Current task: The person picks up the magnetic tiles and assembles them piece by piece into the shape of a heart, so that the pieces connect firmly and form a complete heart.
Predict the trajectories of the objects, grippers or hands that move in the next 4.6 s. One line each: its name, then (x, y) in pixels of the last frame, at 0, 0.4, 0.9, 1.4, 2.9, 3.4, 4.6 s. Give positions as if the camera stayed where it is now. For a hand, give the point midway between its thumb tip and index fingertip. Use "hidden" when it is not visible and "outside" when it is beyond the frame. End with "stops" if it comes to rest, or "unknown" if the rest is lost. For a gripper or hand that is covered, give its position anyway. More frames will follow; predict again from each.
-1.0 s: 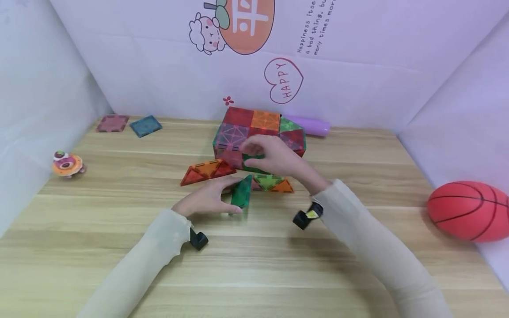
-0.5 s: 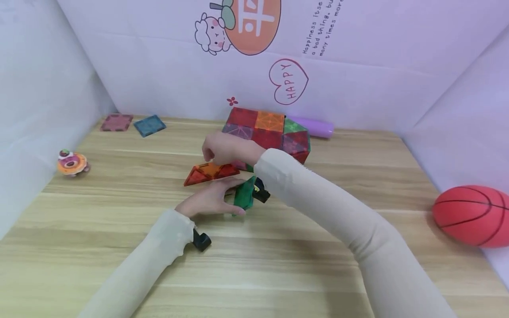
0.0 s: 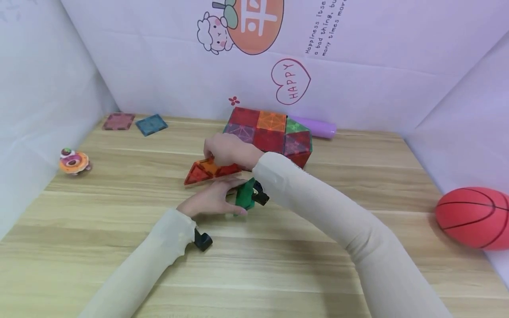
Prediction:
red and orange trapezoid of magnetic tiles: (212, 170) (224, 151) (287, 194) (275, 215) (281, 224) (284, 208) (261, 188)
orange, lime and pink trapezoid of magnetic tiles: (276, 183) (276, 183) (276, 183) (276, 183) (269, 196) (255, 194) (256, 217)
green square magnetic tile: (246, 194) (250, 194) (250, 194) (250, 195) (246, 225) (255, 231) (283, 209)
left hand: (252, 196) (255, 196) (254, 196) (254, 195) (261, 188) (259, 193) (257, 221)
right hand: (217, 160) (236, 146) (296, 188) (285, 211) (258, 234) (273, 231) (274, 201)

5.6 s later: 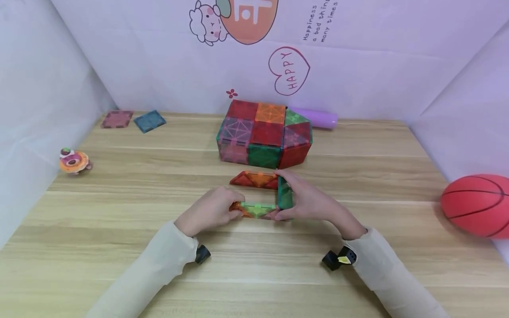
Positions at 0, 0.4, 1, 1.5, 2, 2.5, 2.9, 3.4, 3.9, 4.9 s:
blue square magnetic tile: (150, 121) (150, 121) (151, 119) (164, 143) (172, 156) (184, 159) (233, 171) (258, 190) stops
left hand: (245, 215) (219, 205) (166, 133) (182, 162) (180, 160) (190, 160) (242, 171) (269, 191) (244, 173) (127, 130)

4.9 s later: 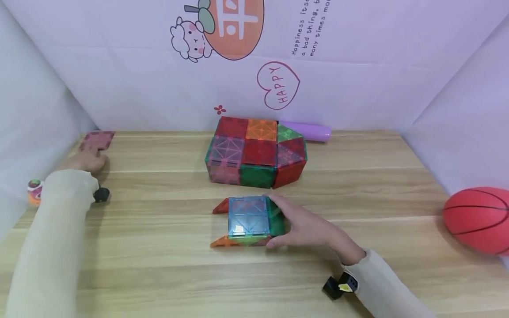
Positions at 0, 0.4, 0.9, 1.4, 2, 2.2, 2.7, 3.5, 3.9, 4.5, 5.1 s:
red and orange trapezoid of magnetic tiles: (237, 206) (237, 206) (237, 206) (237, 206) (237, 206) (237, 206) (237, 206) (237, 206) (237, 206) (243, 208) (249, 211)
orange, lime and pink trapezoid of magnetic tiles: (244, 241) (244, 241) (244, 241) (244, 241) (244, 241) (244, 241) (244, 241) (244, 241) (244, 241) (250, 247) (255, 253)
blue square magnetic tile: (249, 216) (249, 216) (249, 216) (249, 216) (249, 216) (249, 216) (249, 216) (249, 216) (249, 216) (256, 217) (257, 232)
pink square magnetic tile: (97, 140) (112, 151) (139, 174) (147, 172) (182, 199) (210, 212) (219, 219) (220, 221) (217, 220) (228, 222) (223, 225)
left hand: (106, 150) (123, 165) (156, 189) (161, 172) (197, 197) (222, 206) (232, 214) (242, 212) (240, 215) (244, 220) (238, 216)

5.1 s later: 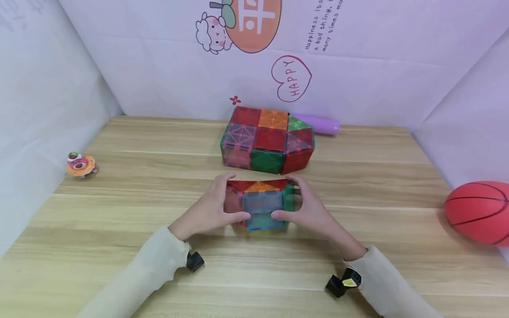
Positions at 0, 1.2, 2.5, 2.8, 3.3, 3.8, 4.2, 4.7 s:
red and orange trapezoid of magnetic tiles: (258, 186) (251, 162) (268, 177) (273, 178) (283, 175) (296, 155) (295, 148) (289, 136)
green square magnetic tile: (289, 200) (275, 173) hidden hidden hidden hidden hidden hidden
blue square magnetic tile: (263, 209) (247, 183) (274, 199) (284, 197) (298, 186) hidden hidden hidden
pink square magnetic tile: (234, 201) (224, 170) (245, 189) (253, 197) (270, 203) (302, 181) hidden hidden
large multicolored magnetic tile assembly: (267, 140) (267, 140) (273, 145) (260, 147) (243, 157) (249, 164) stops
left hand: (247, 194) (235, 159) (241, 124) (229, 133) (218, 159) (226, 175) (226, 147) (226, 148)
right hand: (284, 193) (276, 167) (288, 185) (295, 179) (293, 182) (308, 171) (304, 161) (306, 145)

